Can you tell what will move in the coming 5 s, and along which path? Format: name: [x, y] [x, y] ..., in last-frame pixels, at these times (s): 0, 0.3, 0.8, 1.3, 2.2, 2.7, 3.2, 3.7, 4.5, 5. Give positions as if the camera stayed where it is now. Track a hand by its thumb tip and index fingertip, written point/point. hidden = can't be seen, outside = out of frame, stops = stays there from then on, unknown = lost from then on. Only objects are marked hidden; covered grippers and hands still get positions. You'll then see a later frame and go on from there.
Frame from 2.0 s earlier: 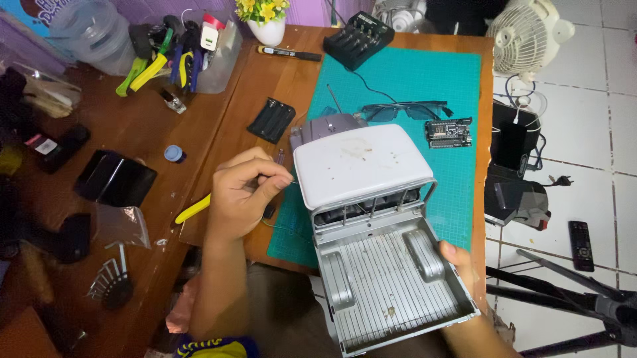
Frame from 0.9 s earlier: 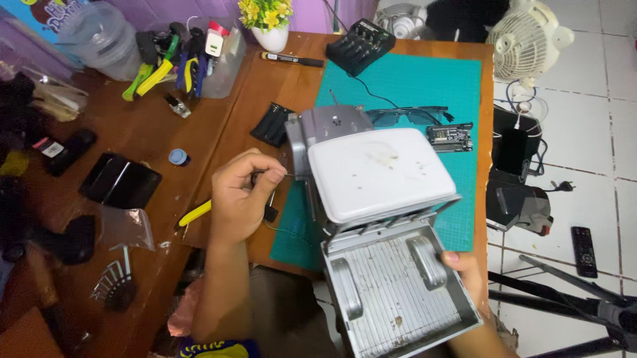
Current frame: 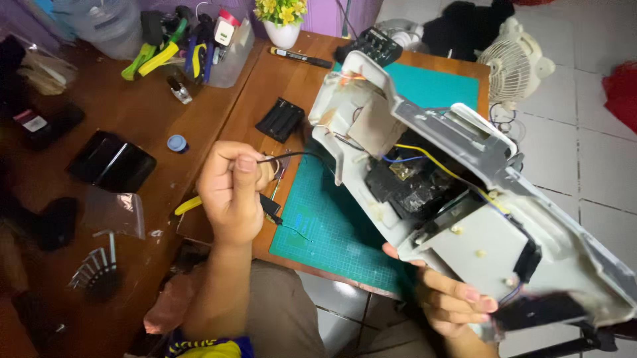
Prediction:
silver toy pickup truck body with white roof: [458, 194] [473, 185] [463, 193] [410, 191] [387, 207] [386, 219] [385, 220] [380, 217] [378, 214] [367, 218]
black wire with plug connector: [274, 158] [280, 156] [276, 150] [301, 160] [344, 134] [348, 136] [349, 144] [343, 161] [321, 177] [309, 155]
left hand: [246, 159]/[254, 161] [248, 160]/[255, 161] [242, 158]/[254, 158] [262, 168]/[262, 164] [339, 128]/[326, 123] [349, 131]/[338, 120] [347, 136]/[341, 128] [340, 152]/[333, 150] [319, 170]/[315, 166] [320, 169]/[315, 175]
right hand: [443, 261]/[387, 250] [453, 259]/[406, 238] [446, 247]/[386, 231] [429, 251]/[412, 235] [430, 261]/[408, 241] [428, 266]/[406, 246] [427, 267]/[403, 247] [426, 263]/[405, 243] [419, 262]/[394, 239] [412, 263]/[391, 237]

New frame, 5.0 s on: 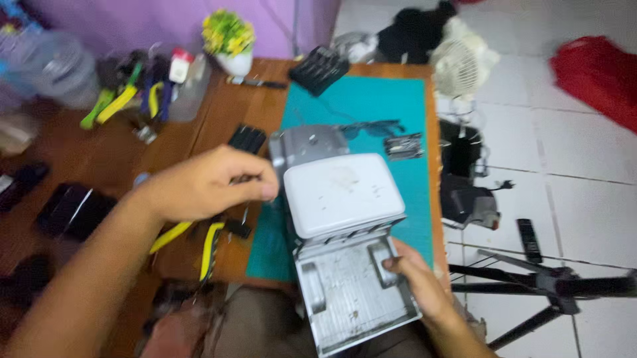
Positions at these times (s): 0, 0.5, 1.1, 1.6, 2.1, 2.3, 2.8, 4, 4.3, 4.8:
silver toy pickup truck body with white roof: [340, 227] [353, 224] [359, 232] [354, 232] [352, 234] [355, 234] [362, 229] [357, 227] [362, 223] [366, 223]
black wire with plug connector: [261, 179] [229, 167] [251, 251] [267, 262] [273, 275] [273, 277] [272, 282] [283, 282] [280, 287] hidden
left hand: [272, 192]/[271, 197] [237, 172]/[233, 169] [229, 266]/[220, 261] [256, 271]/[245, 268] [267, 295]/[251, 289] [264, 296]/[250, 288] [267, 299]/[251, 294] [277, 304]/[265, 296] [274, 306]/[262, 309] [289, 299]/[273, 284]
right hand: [389, 264]/[367, 241] [401, 268]/[382, 242] [403, 269]/[386, 248] [401, 273]/[387, 248] [400, 272]/[383, 247] [400, 275]/[379, 252] [405, 275]/[388, 249] [403, 281]/[397, 250] [407, 281]/[398, 244] [412, 280]/[397, 243]

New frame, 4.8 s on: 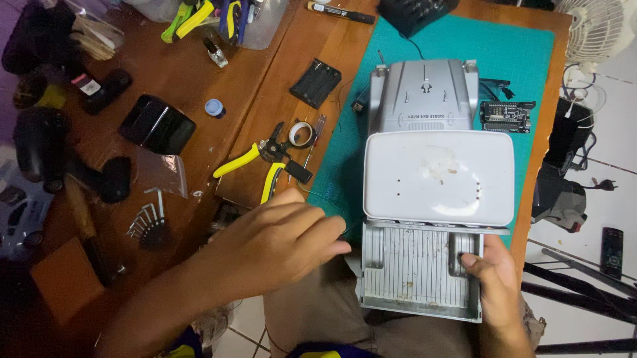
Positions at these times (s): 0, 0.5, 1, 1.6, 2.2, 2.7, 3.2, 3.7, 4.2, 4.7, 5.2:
silver toy pickup truck body with white roof: [430, 189] [423, 187] [420, 184] [426, 189] [429, 191] [440, 188] [457, 172] [446, 185] [510, 195] [502, 188] [490, 199]
black wire with plug connector: hidden hidden hidden hidden [347, 201] [395, 180] [413, 160] [460, 159] [585, 145] [618, 169] [550, 179]
left hand: [342, 256]/[328, 237] [357, 229]/[346, 217] [357, 229]/[351, 214] [342, 216]/[352, 204] [355, 213]/[353, 193] [394, 201]/[389, 175] [398, 178]/[418, 135] [462, 157]/[478, 145] [570, 126]/[561, 112] [582, 103]/[592, 91] [447, 236]/[447, 226]
right hand: [469, 263]/[461, 219] [466, 258]/[455, 214] [461, 254]/[448, 220] [466, 255]/[449, 215] [467, 253]/[445, 222] [484, 244]/[458, 220] [511, 228]/[479, 205] [493, 233]/[457, 216] [541, 245]/[511, 247] [518, 267]/[527, 284] [523, 268]/[494, 282]

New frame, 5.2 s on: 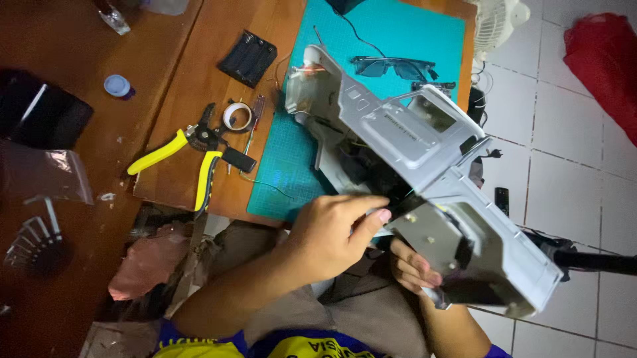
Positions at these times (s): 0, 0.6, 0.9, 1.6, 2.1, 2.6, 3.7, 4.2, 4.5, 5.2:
silver toy pickup truck body with white roof: [418, 174] [348, 188] [350, 188] [344, 196] [350, 189] [352, 184] [354, 187] [352, 186] stops
black wire with plug connector: [469, 155] [426, 161] [414, 173] [391, 182] [408, 180] [405, 190] [395, 188] [409, 186] [417, 187] [421, 182]
left hand: [385, 213]/[383, 204] [335, 217]/[347, 200] [303, 223]/[317, 196] [295, 218]/[300, 216] [282, 214]/[289, 214] [290, 210]/[299, 213] [297, 217]/[309, 216] [296, 214]/[308, 210] [295, 212]/[307, 209] [290, 209]/[302, 210]
right hand: [443, 235]/[422, 251] [386, 240]/[364, 218] [389, 238]/[373, 214] [391, 242]/[368, 215] [393, 240]/[373, 216] [383, 235]/[370, 213] [453, 213]/[456, 184] [432, 179]/[428, 180] [442, 185]/[442, 179] [440, 198]/[487, 161]

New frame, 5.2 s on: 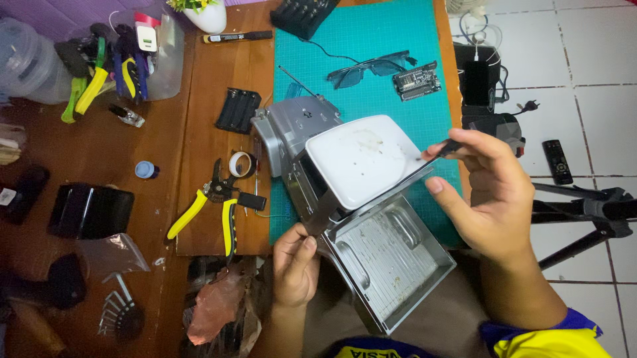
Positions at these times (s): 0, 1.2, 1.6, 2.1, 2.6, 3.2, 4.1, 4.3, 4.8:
black wire with plug connector: [410, 174] [413, 179] [402, 174] [386, 175] [393, 179] [389, 192] [387, 185] [390, 192] [390, 200]
left hand: [310, 239]/[321, 236] [314, 244]/[326, 240] [316, 245]/[325, 239] [318, 242]/[327, 235] [320, 240]/[330, 236] [323, 242]/[329, 242] [327, 244]/[334, 243] stops
right hand: [428, 183]/[454, 133] [392, 215]/[394, 213] [395, 203]/[394, 197] [395, 190]/[402, 195] [389, 192]/[394, 193] [403, 216]/[401, 204] [410, 190]/[418, 175] [404, 206]/[412, 178] [402, 220]/[392, 173]

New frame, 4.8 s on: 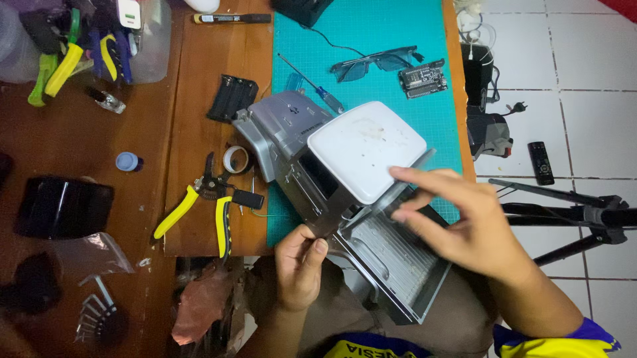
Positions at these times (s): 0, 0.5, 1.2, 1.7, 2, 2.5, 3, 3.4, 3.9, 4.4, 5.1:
silver toy pickup truck body with white roof: [348, 191] [350, 192] [354, 183] [417, 145] [444, 158] [433, 188] [423, 198] [437, 193] [425, 208] stops
black wire with plug connector: [390, 199] [414, 208] [333, 233] [373, 187] [412, 175] [416, 170] [400, 163] [420, 173] [423, 170] [433, 164] [415, 171]
left hand: [322, 243]/[329, 240] [327, 245]/[331, 242] [343, 247]/[329, 252] [351, 217]/[357, 201] [380, 192]/[390, 178] [402, 150]/[413, 149] [390, 149]/[399, 151] [401, 162]/[406, 159] [410, 171]/[416, 168] [360, 114]/[366, 106] [406, 141]/[405, 126]
right hand: [403, 221]/[397, 172] [429, 206]/[455, 156] [418, 143]/[423, 134] [452, 126]/[465, 120] [475, 148]/[480, 139] [486, 170]/[486, 160] [528, 173]/[519, 162] [548, 144]/[551, 118] [420, 187]/[427, 162] [440, 174]/[435, 164] [430, 179]/[428, 164]

